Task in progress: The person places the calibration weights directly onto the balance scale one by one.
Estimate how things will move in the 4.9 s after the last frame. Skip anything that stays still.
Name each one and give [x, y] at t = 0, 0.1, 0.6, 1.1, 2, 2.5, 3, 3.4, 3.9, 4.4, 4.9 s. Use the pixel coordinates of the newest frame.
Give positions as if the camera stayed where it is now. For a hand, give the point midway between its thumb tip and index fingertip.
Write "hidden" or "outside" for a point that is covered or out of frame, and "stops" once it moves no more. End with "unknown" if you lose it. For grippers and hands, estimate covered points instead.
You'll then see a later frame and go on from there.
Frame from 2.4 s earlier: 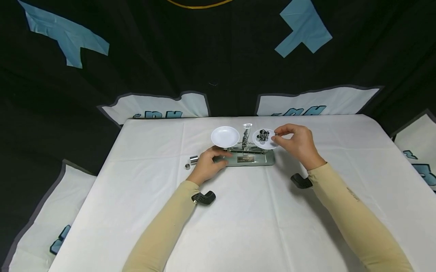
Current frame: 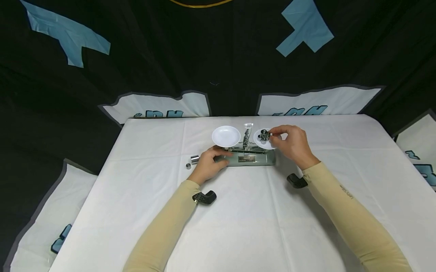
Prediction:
right hand: [266, 135] [268, 133] [279, 130] [294, 133] [295, 145] [284, 155] [271, 160] [267, 161] [260, 162] stops

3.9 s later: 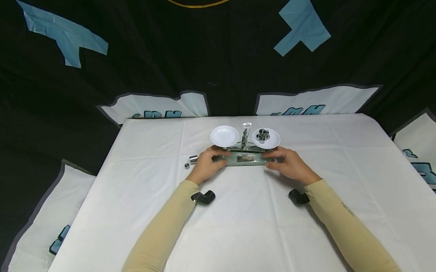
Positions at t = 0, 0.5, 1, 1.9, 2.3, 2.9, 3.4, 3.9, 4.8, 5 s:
left hand: [224, 159] [223, 158] [223, 158] [223, 158] [223, 158] [198, 153] [188, 162] [191, 158] stops

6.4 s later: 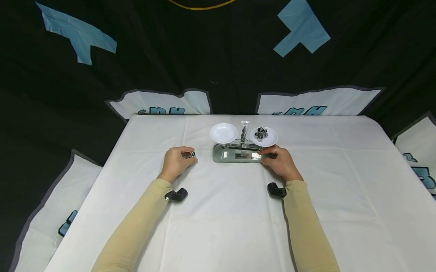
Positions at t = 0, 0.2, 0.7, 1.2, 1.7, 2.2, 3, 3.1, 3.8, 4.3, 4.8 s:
large steel calibration weight: [190, 155] [190, 155] [190, 154] [193, 141] [202, 128] [217, 125] [227, 127] stops
left hand: [190, 154] [189, 154] [189, 154] [191, 142] [201, 129] [215, 125] [224, 128] [224, 128] [223, 128] [221, 128] [205, 123]

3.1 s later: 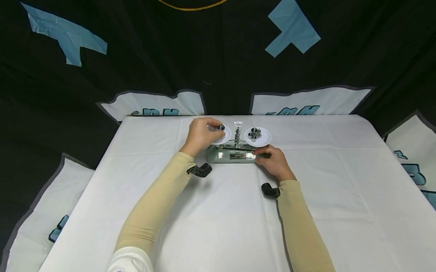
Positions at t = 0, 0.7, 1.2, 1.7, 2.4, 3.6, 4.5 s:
left hand: [217, 129] [217, 129] [214, 128] [198, 124] [176, 150] [175, 160] [177, 161]

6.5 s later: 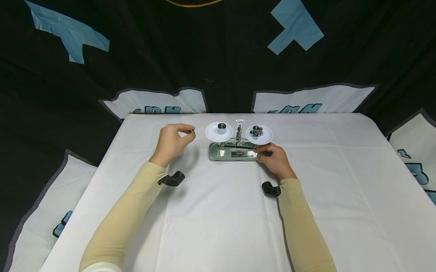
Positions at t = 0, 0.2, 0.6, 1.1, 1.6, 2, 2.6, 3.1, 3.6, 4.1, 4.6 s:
small steel calibration weight: [193, 132] [197, 129] [207, 127] [213, 131] stops
left hand: [189, 131] [193, 129] [202, 127] [208, 130] [209, 130] [209, 130] [209, 130] [208, 130] [205, 129] [196, 130] [187, 135]

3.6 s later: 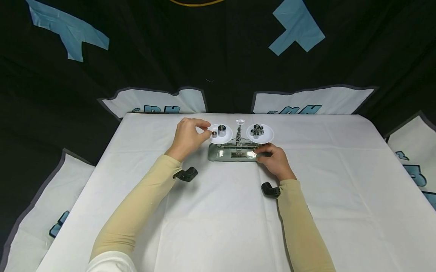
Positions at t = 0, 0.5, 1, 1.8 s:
left hand: [205, 129] [196, 130] [187, 135] [190, 141]

